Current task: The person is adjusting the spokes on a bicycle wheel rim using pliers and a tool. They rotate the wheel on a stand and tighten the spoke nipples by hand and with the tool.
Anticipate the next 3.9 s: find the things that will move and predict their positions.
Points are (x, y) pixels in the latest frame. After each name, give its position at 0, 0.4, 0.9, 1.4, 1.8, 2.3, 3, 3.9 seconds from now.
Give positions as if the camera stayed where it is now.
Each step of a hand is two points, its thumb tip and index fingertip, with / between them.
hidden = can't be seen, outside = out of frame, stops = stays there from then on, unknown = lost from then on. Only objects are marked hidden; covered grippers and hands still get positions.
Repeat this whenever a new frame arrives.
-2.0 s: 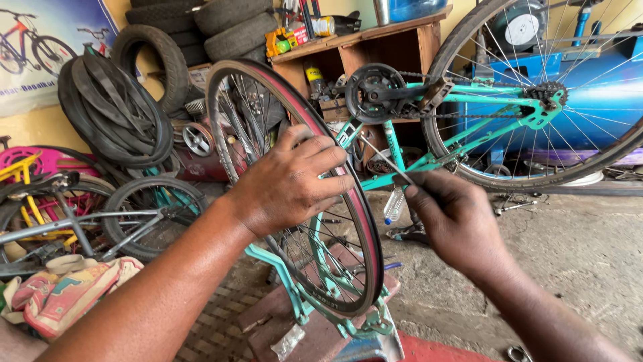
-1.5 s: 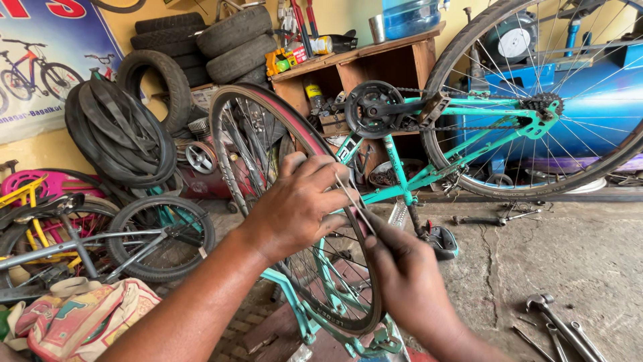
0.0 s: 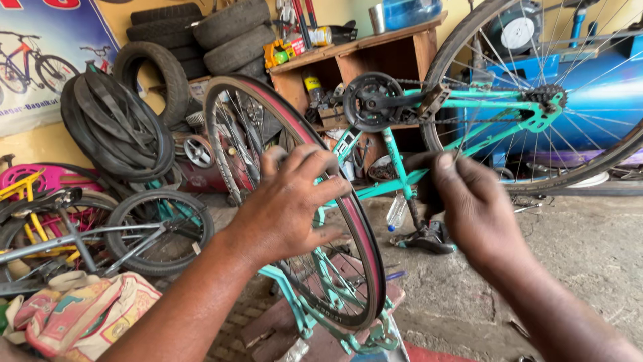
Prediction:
bicycle wheel with red rim tape: (293, 203) (293, 203) (293, 207) (291, 205) (296, 198) (298, 196) (298, 197) (307, 200)
thin metal spoke: (459, 153) (394, 190) (345, 252) (372, 230) (375, 213) (361, 215) (363, 207) (392, 171)
left hand: (341, 238)/(346, 195) (329, 222)/(332, 179) (331, 215)/(341, 197) (331, 214)/(342, 195) (334, 221)/(345, 192) (336, 225)/(345, 198) (332, 221)/(343, 189) (339, 220)/(325, 171)
right hand: (441, 157)/(409, 170) (382, 222)/(376, 224) (354, 262)/(353, 212) (348, 242)/(346, 215) (363, 228)/(362, 216) (364, 231)/(367, 223) (358, 229)/(363, 223) (378, 188)/(377, 202)

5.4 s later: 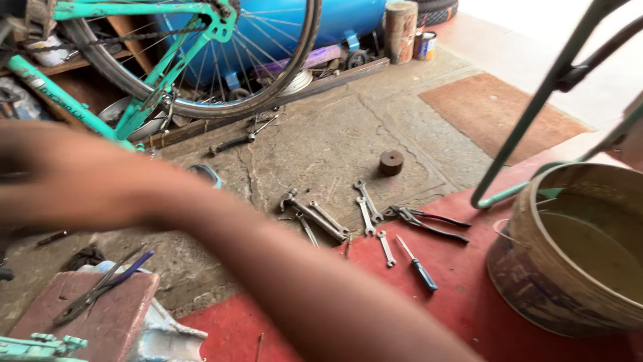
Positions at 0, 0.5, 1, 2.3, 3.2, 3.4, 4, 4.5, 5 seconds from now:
blue-handled screwdriver: (418, 265) (408, 256) (252, 196) hidden hidden hidden hidden hidden hidden
right hand: outside (397, 266)/(401, 261) (301, 185)/(286, 176) outside outside outside outside outside outside

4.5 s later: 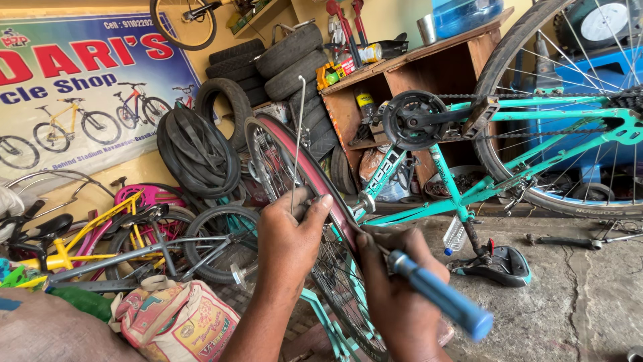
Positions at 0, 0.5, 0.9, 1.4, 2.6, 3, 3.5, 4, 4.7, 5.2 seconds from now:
bicycle wheel with red rim tape: (320, 237) (319, 239) (321, 240) (318, 239) (319, 239) (325, 240) (325, 241) (323, 241) (310, 247) (312, 249)
thin metal spoke: (296, 159) (298, 156) (302, 155) (302, 153) (318, 156) (312, 151) (343, 185) (381, 227) (378, 229) (372, 225)
blue-handled screwdriver: (417, 278) (413, 297) (441, 236) (427, 283) (438, 253) (437, 229) (429, 221) (438, 222) (467, 342) hidden
left hand: (329, 196)/(319, 197) (326, 189)/(305, 184) (323, 191)/(311, 196) (324, 185)/(301, 180) (338, 206)/(304, 184) (339, 203)/(298, 177) (323, 183)/(307, 171) (332, 223)/(349, 204) (323, 215)/(342, 205) (326, 206)/(342, 203)
right hand: (364, 238)/(376, 244) (366, 244)/(376, 251) (383, 225)/(390, 232) (370, 242)/(387, 252) (372, 229)/(383, 239) (379, 222)/(388, 227) (385, 214)/(389, 216) (384, 212)/(394, 220) (479, 321)/(476, 297) (391, 254)/(390, 227)

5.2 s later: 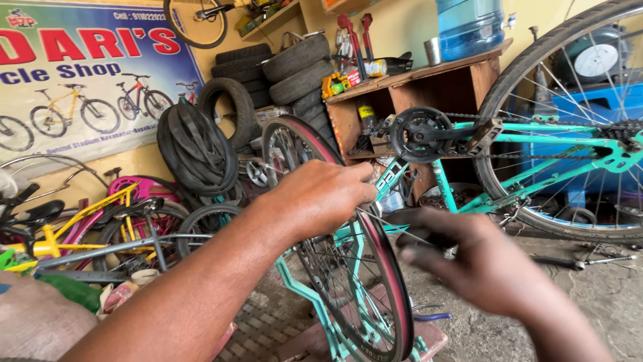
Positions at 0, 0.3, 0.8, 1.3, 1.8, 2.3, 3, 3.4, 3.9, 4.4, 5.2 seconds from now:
bicycle wheel with red rim tape: (337, 241) (333, 244) (339, 242) (339, 241) (347, 232) (353, 229) (353, 230) (353, 231) (356, 231) (360, 228) (350, 228)
thin metal spoke: (387, 224) (414, 233) (450, 208) (403, 218) (419, 219) (426, 221) (433, 229) (454, 231) (489, 240) (477, 238) (444, 197)
left hand: (344, 204)/(359, 203) (340, 237)/(357, 202) (370, 210)/(362, 209) (371, 220)/(364, 219) (356, 229)/(366, 230) (366, 223)/(387, 211) (366, 237)/(374, 223) (364, 244)/(378, 224) (370, 241)/(377, 230) (369, 243)/(385, 233) (360, 249)/(377, 225)
right hand: (405, 251)/(403, 228) (437, 244)/(430, 231) (493, 206)/(504, 198) (406, 218)/(400, 235) (439, 210)/(430, 214) (422, 221)/(431, 215) (417, 231)/(426, 225) (431, 234)/(438, 229) (424, 241)/(432, 234) (434, 240)/(438, 233) (425, 213)/(415, 204)

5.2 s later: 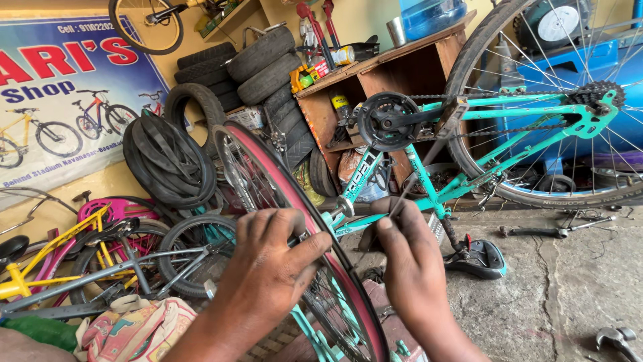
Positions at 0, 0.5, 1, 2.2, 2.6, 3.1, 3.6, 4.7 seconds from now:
bicycle wheel with red rim tape: (299, 249) (280, 230) (306, 231) (291, 231) (301, 238) stops
thin metal spoke: (400, 201) (460, 289) hidden hidden hidden hidden hidden outside
blue-handled screwdriver: hidden outside outside (464, 275) (458, 310) (447, 301) (451, 322) (453, 311)
left hand: (314, 270)/(327, 243) (321, 283)/(338, 266) (373, 361)/(405, 333) (348, 333)/(350, 292) (348, 328)/(347, 287) (349, 327)/(349, 288) (349, 334)/(350, 291) (350, 335)/(352, 293)
right hand: (382, 221)/(370, 212) (464, 311)/(467, 313) outside (418, 278)/(436, 254) (397, 313)/(427, 299) (382, 301)/(409, 300) (380, 310)/(409, 305) (388, 308)/(417, 299)

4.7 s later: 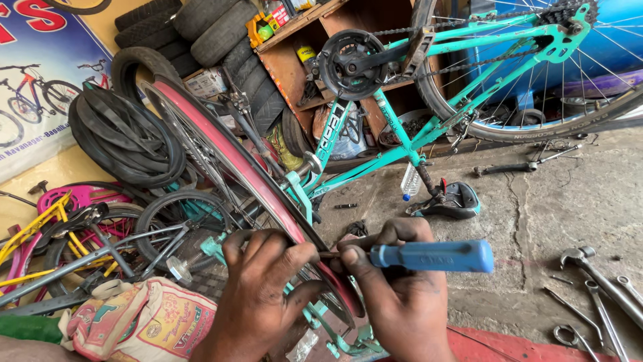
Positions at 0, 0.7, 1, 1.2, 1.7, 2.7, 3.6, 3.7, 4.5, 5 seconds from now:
bicycle wheel with red rim tape: (254, 201) (255, 191) (253, 210) (266, 220) (289, 219) (246, 199) (237, 199) (229, 206) (181, 227) (180, 224)
thin metal spoke: (482, 344) (482, 344) (482, 344) hidden hidden (458, 154) (403, 245) (381, 244) outside (69, 340)
blue-handled screwdriver: (407, 256) (453, 214) (507, 333) (514, 344) outside outside hidden hidden hidden hidden
left hand: (319, 294)/(314, 253) (320, 284)/(309, 240) (316, 297)/(301, 242) (322, 308)/(307, 252) (325, 304)/(314, 255) (301, 272)/(287, 227) (295, 261)/(279, 209) (293, 262)/(275, 211) (273, 275)/(254, 221) (275, 275)/(256, 217)
right hand: (354, 262)/(382, 250) (436, 237)/(447, 233) (507, 351)/(514, 341) (506, 361)/(507, 354) (515, 351)/(516, 333) (469, 176)/(470, 171) (323, 236)/(334, 227) (320, 238)/(328, 230) (319, 247)/(326, 246) (316, 238)/(326, 234)

